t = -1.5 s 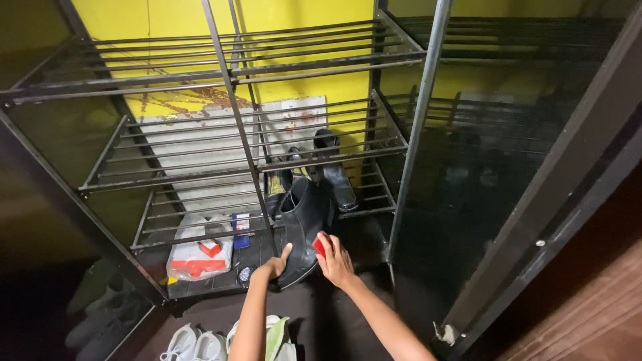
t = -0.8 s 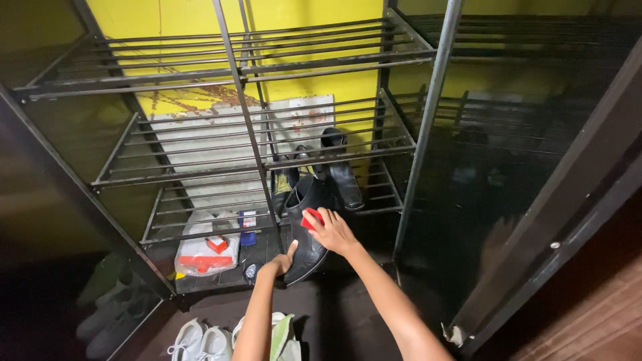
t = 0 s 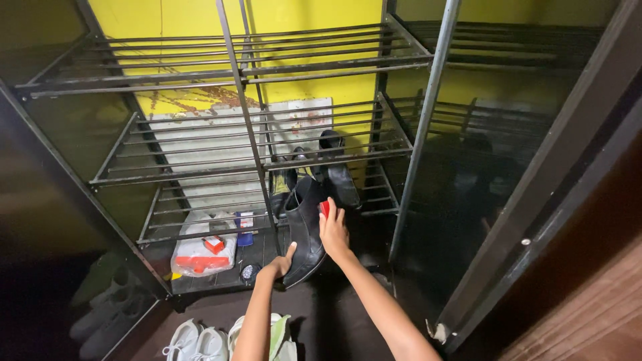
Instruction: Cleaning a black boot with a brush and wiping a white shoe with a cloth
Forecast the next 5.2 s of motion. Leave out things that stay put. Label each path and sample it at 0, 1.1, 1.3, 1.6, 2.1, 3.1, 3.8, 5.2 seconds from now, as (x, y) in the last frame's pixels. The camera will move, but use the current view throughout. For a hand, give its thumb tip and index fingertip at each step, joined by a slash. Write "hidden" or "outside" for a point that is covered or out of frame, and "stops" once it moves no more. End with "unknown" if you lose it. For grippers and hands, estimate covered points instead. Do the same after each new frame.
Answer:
red shoe brush: (325, 209) (313, 239) (309, 225) (310, 203) (323, 202) (310, 235) (316, 195) (347, 282)
left hand: (295, 242)/(281, 260) (294, 243)/(284, 263) (294, 244)/(284, 263) (292, 243)/(284, 264) (294, 244)/(285, 262) (294, 245)/(285, 264) (293, 245)/(286, 263) (301, 243)/(294, 265)
right hand: (321, 214)/(331, 197) (312, 251)/(304, 230) (306, 238)/(300, 216) (306, 215)/(308, 193) (320, 206)/(329, 190) (310, 248)/(301, 228) (313, 202)/(320, 184) (341, 248)/(332, 270)

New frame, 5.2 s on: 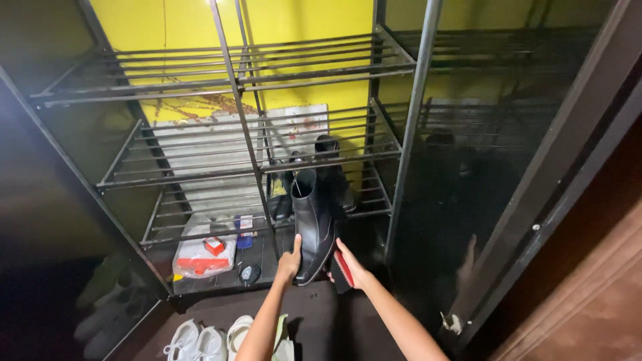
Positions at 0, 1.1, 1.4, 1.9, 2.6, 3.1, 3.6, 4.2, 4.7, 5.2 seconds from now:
black leather boot: (312, 227) (353, 209) (353, 207) (372, 201) (367, 177) (355, 171) stops
red shoe brush: (342, 271) (371, 268) (370, 270) (370, 262) (366, 228) (364, 223) (365, 225) (364, 227) (356, 210) (337, 210)
left hand: (298, 236)/(292, 258) (343, 219)/(336, 237) (344, 217)/(340, 234) (345, 215)/(334, 222) (315, 247)/(314, 215) (312, 246)/(311, 213) (316, 251)/(313, 214) (310, 237)/(313, 214) stops
right hand: (337, 239)/(328, 261) (363, 244)/(362, 240) (362, 247)/(363, 247) (376, 235)/(374, 240) (373, 203)/(372, 209) (368, 197)/(371, 200) (372, 200)/(382, 206) (367, 202)/(377, 200) (347, 206)/(358, 196) (333, 214)/(335, 197)

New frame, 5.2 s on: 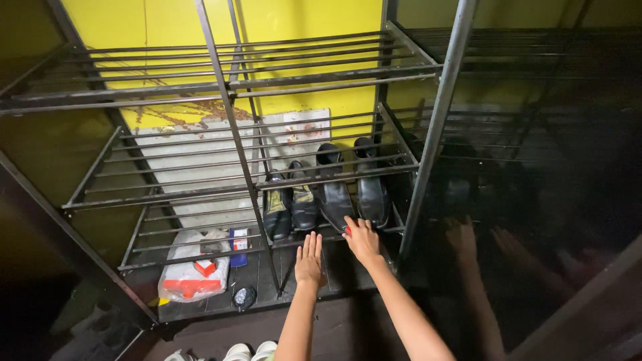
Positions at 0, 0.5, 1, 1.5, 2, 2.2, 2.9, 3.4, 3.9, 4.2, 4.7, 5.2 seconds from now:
red shoe brush: (348, 231) (358, 224) (379, 221) (374, 227) (377, 228) (382, 229) (365, 296) (341, 356) (332, 353) (317, 351) (299, 355) (304, 356)
green cloth: (279, 353) (279, 353) (279, 353) (279, 353) (279, 353) (279, 353) (279, 353) outside outside outside outside outside
left hand: (316, 256)/(318, 233) (317, 262)/(318, 235) (316, 260)/(319, 235) (316, 260)/(319, 235) (313, 259)/(318, 234) (313, 264)/(319, 237) (300, 316)/(298, 291) outside/(272, 354) outside outside outside outside
right hand: (344, 235)/(346, 217) (348, 223)/(356, 210) (369, 226)/(378, 216) (366, 229)/(376, 211) (370, 228)/(375, 215) (373, 229)/(379, 216) (346, 274)/(360, 252) (330, 334)/(333, 311) (327, 342)/(329, 320) (320, 354)/(319, 334) outside/(295, 343) outside/(309, 345)

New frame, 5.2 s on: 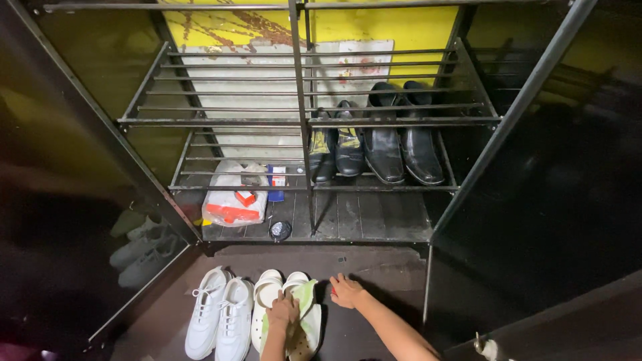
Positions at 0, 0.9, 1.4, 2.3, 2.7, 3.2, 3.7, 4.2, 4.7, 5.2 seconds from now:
red shoe brush: (334, 292) (339, 318) (343, 342) stops
white clog: (304, 319) (316, 313) (338, 267) (339, 272) (341, 272) (318, 243) (326, 240) stops
green cloth: (292, 305) (306, 321) (327, 292) (364, 312) (362, 311) (355, 289) (360, 305) (359, 288) (364, 310) (367, 296)
left hand: (298, 300)/(289, 287) (307, 295)/(307, 291) (318, 270)/(306, 252) (330, 252)/(357, 268) (330, 252)/(355, 258) (303, 234)/(333, 231) (310, 229)/(337, 228) (315, 225)/(340, 225) stops
right hand: (331, 296)/(333, 278) (316, 295)/(316, 283) (337, 254)/(338, 245) (372, 222)/(367, 218) (365, 218)/(380, 220) (337, 258)/(344, 221) (350, 271)/(357, 250) (347, 244)/(357, 232) (344, 262)/(348, 247) (344, 253)/(348, 233)

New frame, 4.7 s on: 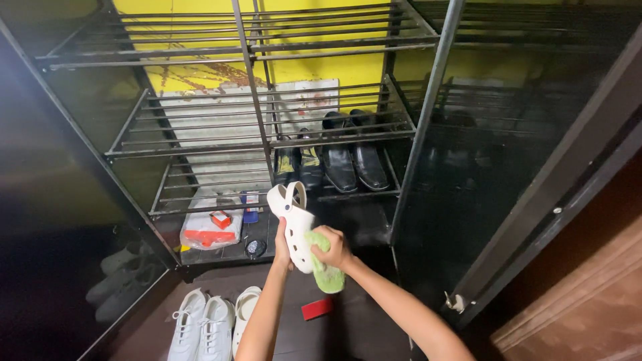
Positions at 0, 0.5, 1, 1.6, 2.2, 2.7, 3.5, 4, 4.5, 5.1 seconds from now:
green cloth: (325, 261) (326, 251) (325, 254) (322, 252) (323, 263) (319, 240) (317, 248) (315, 246) (318, 259) (318, 246)
left hand: (282, 217)/(303, 218) (284, 216)/(306, 217) (285, 211)/(306, 213) (290, 206)/(298, 202) (289, 205)/(296, 201) (289, 206)/(294, 204) (286, 203)/(296, 204) (288, 200)/(302, 211) stops
right hand: (313, 244)/(314, 231) (312, 238)/(313, 221) (311, 239)/(313, 222) (307, 240)/(300, 225) (304, 265)/(298, 245) (304, 226)/(300, 213) (307, 249)/(300, 232) (302, 227)/(303, 209) (300, 260)/(297, 242) (300, 227)/(301, 213)

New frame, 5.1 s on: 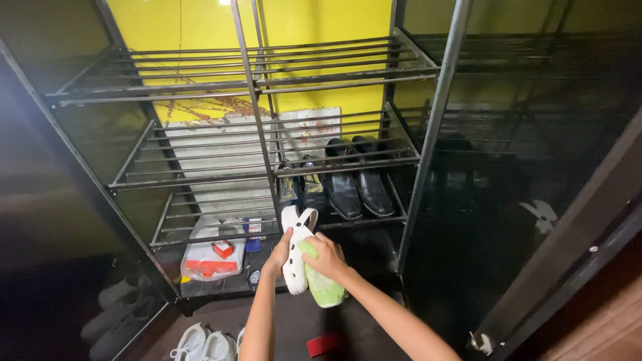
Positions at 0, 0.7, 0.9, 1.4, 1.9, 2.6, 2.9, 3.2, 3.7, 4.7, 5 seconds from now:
white clog: (297, 249) (298, 249) (298, 248) (298, 247) (297, 249) (301, 248) (303, 253) (304, 253) (295, 240) (307, 221) (318, 216)
green cloth: (321, 276) (321, 283) (321, 275) (322, 274) (325, 298) (326, 272) (318, 275) (320, 282) (309, 264) (318, 267) (321, 254)
left hand: (290, 228)/(303, 238) (290, 228)/(305, 238) (291, 228)/(304, 236) (291, 226)/(304, 236) (288, 229)/(305, 239) (287, 232)/(311, 238) (293, 240)/(310, 244) (280, 241)/(307, 250) (259, 239)/(287, 239) (273, 219)/(284, 213) (293, 213)/(300, 211)
right hand: (303, 256)/(304, 241) (302, 271)/(297, 258) (303, 255)/(299, 243) (303, 249)/(306, 239) (307, 283)/(307, 271) (309, 257)/(306, 246) (301, 293)/(299, 280) (293, 276)/(292, 262) (292, 233)/(297, 224) (307, 236)/(312, 228) (314, 222)/(316, 214)

